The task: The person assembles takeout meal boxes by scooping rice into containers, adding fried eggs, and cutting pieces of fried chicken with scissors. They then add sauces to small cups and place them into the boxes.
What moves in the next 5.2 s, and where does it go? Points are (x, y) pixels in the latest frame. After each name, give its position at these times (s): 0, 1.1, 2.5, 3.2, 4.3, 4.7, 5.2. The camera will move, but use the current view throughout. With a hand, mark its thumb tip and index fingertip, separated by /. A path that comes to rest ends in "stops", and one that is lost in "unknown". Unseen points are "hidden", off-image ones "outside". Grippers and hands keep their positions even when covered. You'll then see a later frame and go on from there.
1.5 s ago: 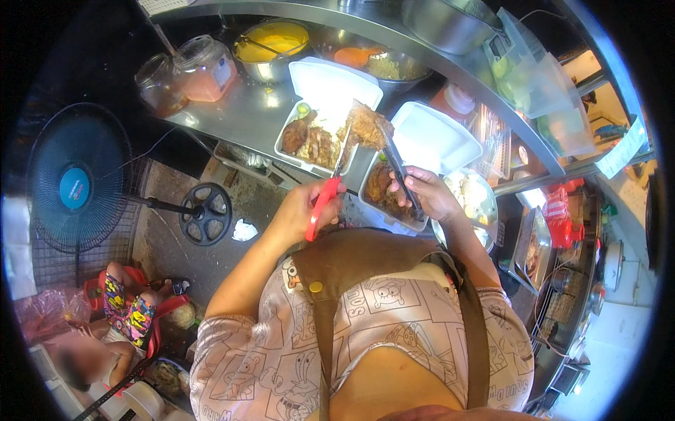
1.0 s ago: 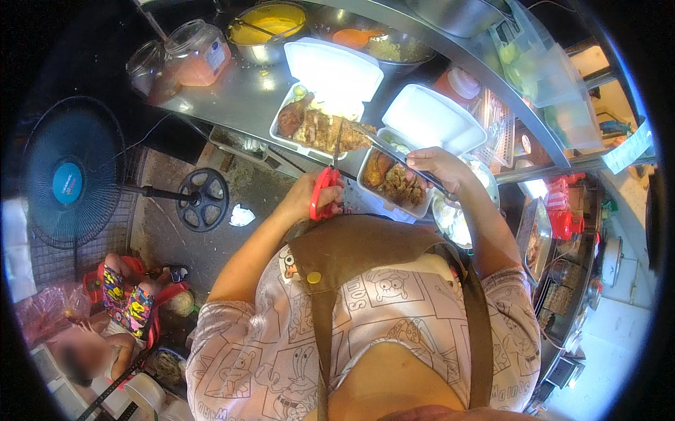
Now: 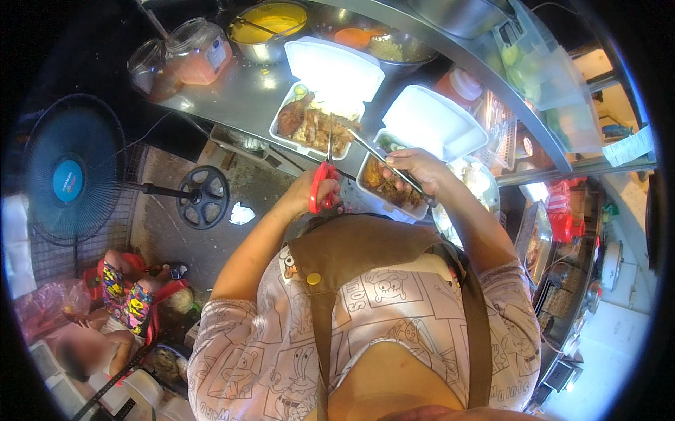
red-handled scissors: (327, 168) (304, 169) (313, 157) (381, 199) (501, 260) (525, 261) (528, 263)
metal tongs: (388, 163) (381, 148) (379, 160) (531, 261) (531, 269) (551, 281) (548, 280)
large fried chicken piece: (341, 131) (346, 105) (347, 129) hidden hidden hidden hidden
fried chicken piece: hidden hidden hidden hidden (527, 242) (547, 248) (540, 248)
left hand: (335, 183)/(337, 180) (315, 183)/(315, 178) (326, 163)/(322, 167) (394, 200)/(387, 203) (502, 272)/(491, 268) (525, 274)/(518, 270) (524, 276)/(522, 270)
right hand: (388, 159)/(384, 166) (385, 149)/(378, 155) (384, 168)/(381, 173) (527, 273)/(526, 268) (531, 285)/(529, 284) (548, 299)/(546, 294) (549, 297)/(546, 292)

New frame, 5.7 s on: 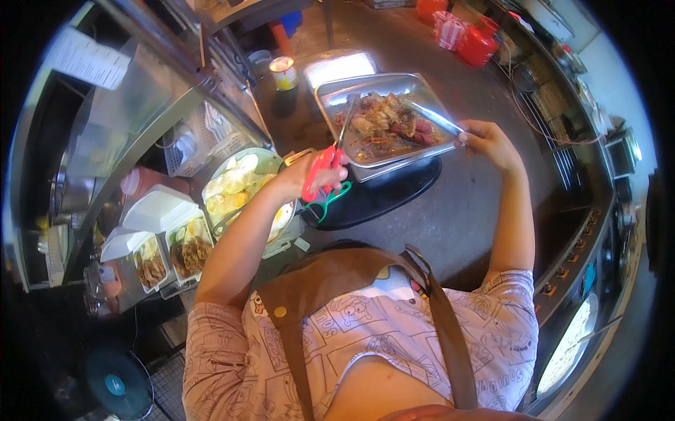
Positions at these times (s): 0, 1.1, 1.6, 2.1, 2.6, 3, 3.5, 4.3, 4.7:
red-handled scissors: (333, 156) (177, 296) (173, 282) (177, 277) (174, 287) (171, 285) (175, 285) (167, 281) (166, 281)
metal tongs: (439, 120) (187, 258) (178, 255) (179, 246) (181, 242) (180, 269) (171, 250) (169, 240) (168, 246)
fried chicken piece: (380, 112) (169, 244) (167, 248) (172, 246) (167, 232) (163, 255) (166, 250) stops
left hand: (344, 175)/(344, 167) (185, 304)/(188, 292) (177, 287)/(184, 276) (182, 277)/(187, 273) (176, 286)/(185, 282) (175, 285)/(180, 279) (180, 286)/(184, 281) (172, 279)/(177, 279) (171, 281)/(178, 279)
right hand: (459, 137)/(452, 134) (192, 259)/(197, 261) (182, 254)/(187, 257) (186, 243)/(190, 246) (182, 240)/(188, 242) (179, 270)/(185, 272) (182, 250)/(187, 250) (177, 236)/(182, 234) (178, 242)/(184, 243)

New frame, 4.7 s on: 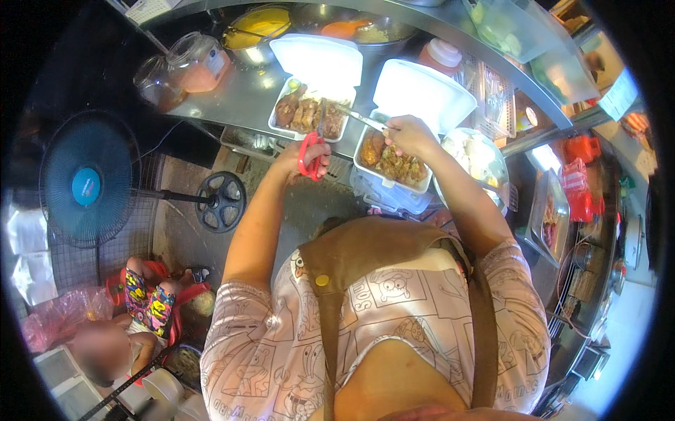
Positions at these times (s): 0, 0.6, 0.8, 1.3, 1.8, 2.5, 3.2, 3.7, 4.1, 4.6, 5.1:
red-handled scissors: (315, 142) (311, 135) (310, 144) (382, 216) (398, 207) (389, 204) (391, 195) (375, 182) (346, 184) (292, 153) (280, 158)
metal tongs: (367, 121) (373, 131) (438, 120) (434, 197) (436, 203) (438, 207) (438, 196) (451, 190) (452, 184) (377, 128) (360, 125)
fried chicken piece: (332, 113) (337, 119) (413, 93) (417, 168) (414, 171) (417, 171) (414, 171) hidden hidden hidden hidden
left hand: (328, 149)/(329, 152) (326, 142)/(322, 146) (324, 149)/(321, 154) (392, 228)/(385, 224) (406, 219)/(400, 220) (393, 223)/(393, 213) (402, 210)/(392, 211) (386, 191)/(380, 198) (364, 185)/(358, 195) (301, 157)/(278, 167) (288, 167)/(284, 173)
right hand: (389, 132)/(388, 138) (390, 145)/(392, 142) (457, 155)/(451, 152) (445, 223)/(440, 226) (449, 225)/(446, 227) (449, 224)/(444, 226) (449, 215)/(453, 210) (456, 216)/(464, 208) (464, 207)/(467, 196) (397, 144)/(400, 136) (377, 140)/(382, 132)

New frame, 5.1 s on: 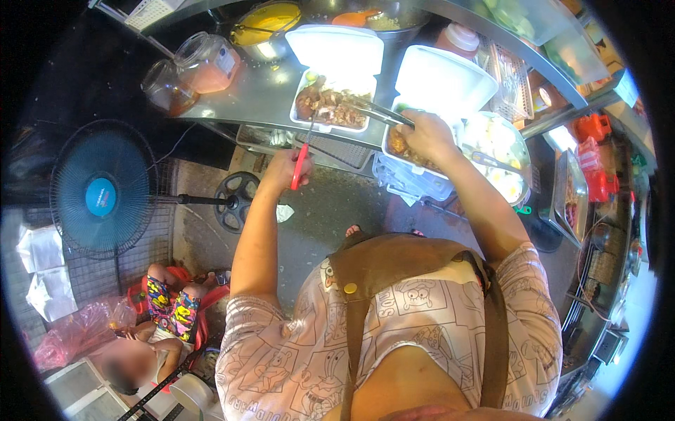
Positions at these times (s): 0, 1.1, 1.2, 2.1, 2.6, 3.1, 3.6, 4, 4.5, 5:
red-handled scissors: (304, 152) (287, 154) (311, 156) (565, 198) (532, 171) (550, 196) (536, 202) (528, 197) (552, 196) (488, 168)
metal tongs: (384, 114) (418, 75) (465, 97) (575, 208) (576, 210) (571, 232) (578, 225) (576, 219) (594, 219) (545, 163)
small fried chicken piece: hidden hidden hidden hidden hidden hidden hidden hidden (583, 197) (524, 128)
left hand: (313, 161)/(309, 166) (302, 156)/(300, 160) (327, 160)/(323, 162) (564, 196)/(560, 189) (549, 189)/(543, 186) (543, 197)/(542, 189) (535, 209)/(529, 201) (522, 204)/(522, 196) (545, 206)/(548, 190) (488, 189)/(488, 174)
right hand: (402, 128)/(405, 119) (450, 93)/(447, 84) (496, 126)/(495, 115) (572, 216)/(576, 218) (574, 221)/(575, 222) (575, 247)/(575, 243) (581, 238)/(580, 241) (578, 234)/(576, 237) (598, 239)/(596, 235) (555, 194)/(549, 186)

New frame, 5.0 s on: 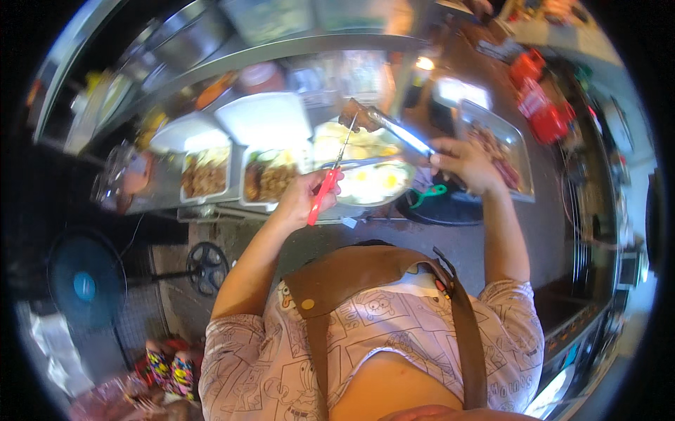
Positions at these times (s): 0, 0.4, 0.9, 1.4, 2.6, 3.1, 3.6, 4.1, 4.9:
red-handled scissors: (332, 176) (237, 207) (219, 215) (214, 207) (445, 177) hidden hidden hidden hidden
metal tongs: (405, 135) (275, 167) (245, 174) (240, 165) (513, 159) (501, 150) hidden hidden hidden
small fried chicken piece: (358, 115) (233, 162) (208, 176) (213, 178) hidden hidden hidden hidden hidden
left hand: (336, 197)/(340, 180) (245, 221)/(249, 205) (227, 221)/(232, 218) (220, 215)/(225, 209) (452, 194)/(427, 183) (493, 170)/(493, 155) (290, 250)/(297, 257) (190, 253)/(190, 254) (73, 113)/(74, 110)
right hand: (432, 161)/(426, 155) (290, 172)/(289, 175) (254, 175)/(256, 179) (253, 160)/(255, 164) (519, 173)/(523, 170) (499, 162)/(510, 168) (472, 143)/(474, 134) (278, 243)/(287, 250) (158, 186)/(162, 172)

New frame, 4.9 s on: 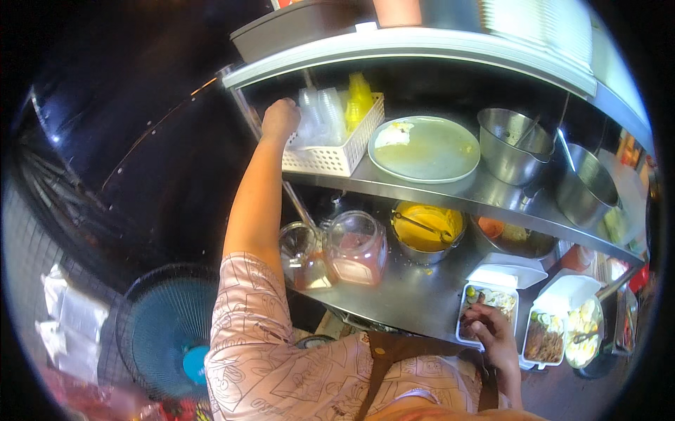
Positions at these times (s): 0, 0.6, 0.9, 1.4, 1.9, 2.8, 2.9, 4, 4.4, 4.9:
small clear sauce cup: hidden (426, 219) (472, 300) (482, 392) (511, 309) (482, 314) (481, 313) (437, 315) (422, 319) (412, 319)
translucent squeeze bottle of dark sauce: (448, 13) (448, 13) (448, 13) outside (460, 248) (421, 256) (419, 256) (393, 262) (399, 261) (399, 261)
left hand: (295, 109)/(294, 107) (418, 222)/(438, 188) (497, 104)/(473, 44) unknown
right hand: (473, 325)/(474, 307) (453, 231)/(431, 206) (470, 315)/(472, 283) (484, 408)/(479, 375) (523, 322)/(508, 294) (497, 329)/(481, 303) (497, 328)/(479, 303) (442, 327)/(441, 309) (420, 328)/(427, 312) (423, 311)/(415, 311)

